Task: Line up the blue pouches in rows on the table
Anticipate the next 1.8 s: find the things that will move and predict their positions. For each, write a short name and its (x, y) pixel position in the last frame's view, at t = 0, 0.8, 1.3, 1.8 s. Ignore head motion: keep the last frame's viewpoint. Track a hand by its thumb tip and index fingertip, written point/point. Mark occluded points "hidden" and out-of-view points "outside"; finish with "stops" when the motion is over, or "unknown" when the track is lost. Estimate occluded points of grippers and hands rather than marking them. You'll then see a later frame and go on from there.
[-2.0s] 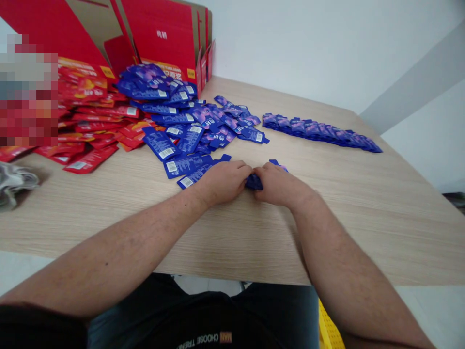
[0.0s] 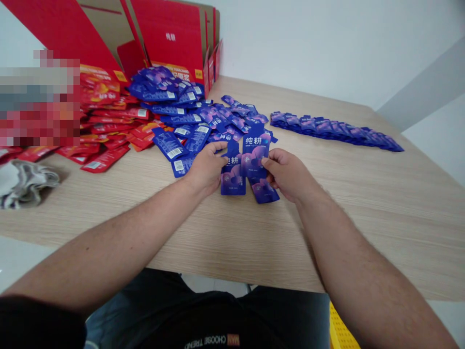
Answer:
blue pouch: (255, 154) (249, 164) (242, 158) (241, 148)
blue pouch: (232, 173) (232, 168) (230, 167) (241, 167)
left hand: (231, 161)/(231, 144) (232, 151)/(232, 145) (228, 148)/(226, 151) (230, 152)/(231, 150)
right hand: (258, 160)/(262, 164) (247, 171)/(253, 174) (241, 169)/(246, 175) (243, 173)/(250, 178)

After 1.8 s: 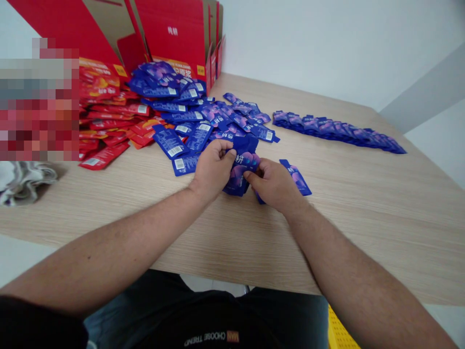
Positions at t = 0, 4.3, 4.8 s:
right hand: (245, 173)/(252, 178) (363, 140)/(369, 140) (370, 136)/(373, 136)

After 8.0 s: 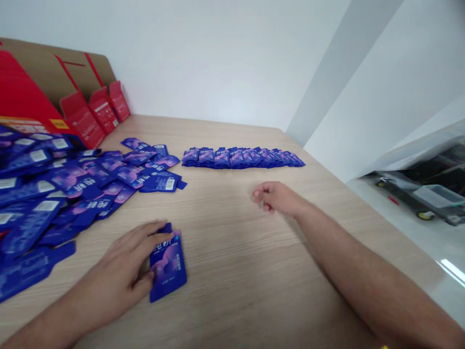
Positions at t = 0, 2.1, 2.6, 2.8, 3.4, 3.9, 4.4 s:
blue pouch: (167, 264) (283, 155) (282, 156) (290, 158) hidden hidden hidden
blue pouch: (161, 182) (161, 182) (161, 182) (161, 182) (161, 182) (161, 182) (152, 188)
right hand: (254, 196)/(253, 198) (293, 158)/(291, 162) (292, 156)/(290, 158) (304, 155)/(301, 153) (242, 207)/(241, 204) (170, 196)/(175, 172) (155, 195)/(164, 179)

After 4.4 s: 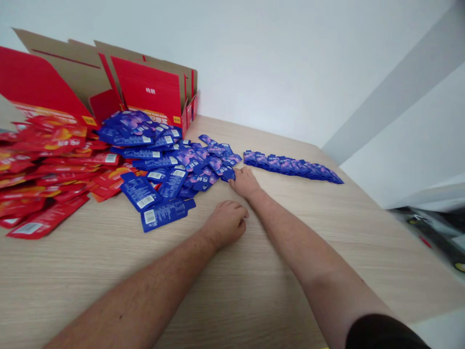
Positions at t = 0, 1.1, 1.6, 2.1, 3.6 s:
blue pouch: (228, 174) (255, 213) (254, 209) (268, 214) (263, 232)
left hand: (241, 221)/(247, 220) (243, 217)/(245, 210) (246, 215)/(249, 215) (247, 235)/(266, 229) (252, 208)/(248, 213)
right hand: (229, 180)/(234, 169) (258, 218)/(252, 200) (257, 209)/(258, 214) (259, 213)/(257, 210) (254, 224)/(255, 225)

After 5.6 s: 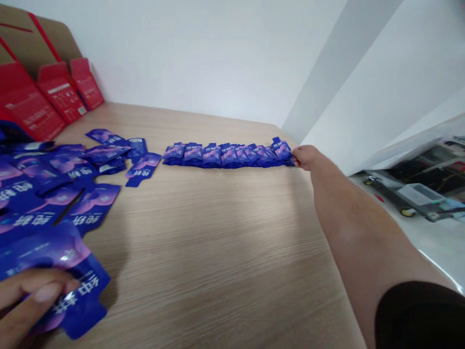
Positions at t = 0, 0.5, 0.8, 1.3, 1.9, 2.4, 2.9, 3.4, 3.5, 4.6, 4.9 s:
blue pouch: hidden hidden (46, 279) (56, 299) (122, 338) outside outside outside outside (112, 263) (157, 157)
right hand: (289, 154)/(292, 152) (298, 145)/(302, 148) (244, 189)/(244, 192) (128, 306)/(129, 305) (161, 277)/(167, 283) (189, 217)/(184, 214) (259, 160)/(259, 153) (255, 163)/(257, 158) (255, 164)/(256, 158) (150, 276)/(167, 281) (185, 175)/(195, 184)

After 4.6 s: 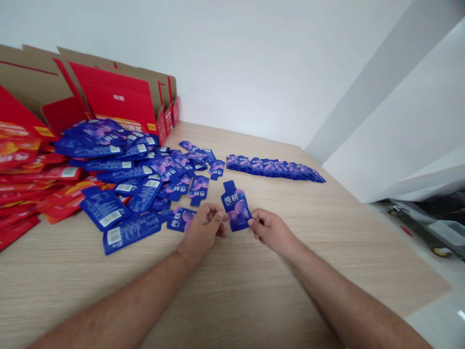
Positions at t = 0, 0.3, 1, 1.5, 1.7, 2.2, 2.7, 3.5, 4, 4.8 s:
blue pouch: (236, 208) (251, 163) (254, 162) (255, 164) (255, 164) hidden hidden hidden hidden hidden
blue pouch: (182, 220) (182, 220) (182, 220) (182, 220) (182, 220) (182, 220) (205, 214) (247, 162) (249, 163) (245, 165)
left hand: (226, 210)/(221, 213) (229, 217)/(225, 216) (230, 222)/(228, 220) (229, 223)/(228, 220) (230, 225)/(230, 223) (231, 233)/(228, 239) (237, 240)/(233, 243) (232, 234)/(228, 240) (232, 235)/(229, 240) (236, 242)/(233, 244)
right hand: (246, 221)/(252, 227) (257, 175)/(262, 180) (258, 166)/(261, 166) (263, 164)/(267, 171) (258, 171)/(262, 178) (213, 216)/(206, 207) (218, 225)/(221, 228) (251, 160)/(252, 162) (255, 161)/(254, 163) (206, 189)/(207, 184)

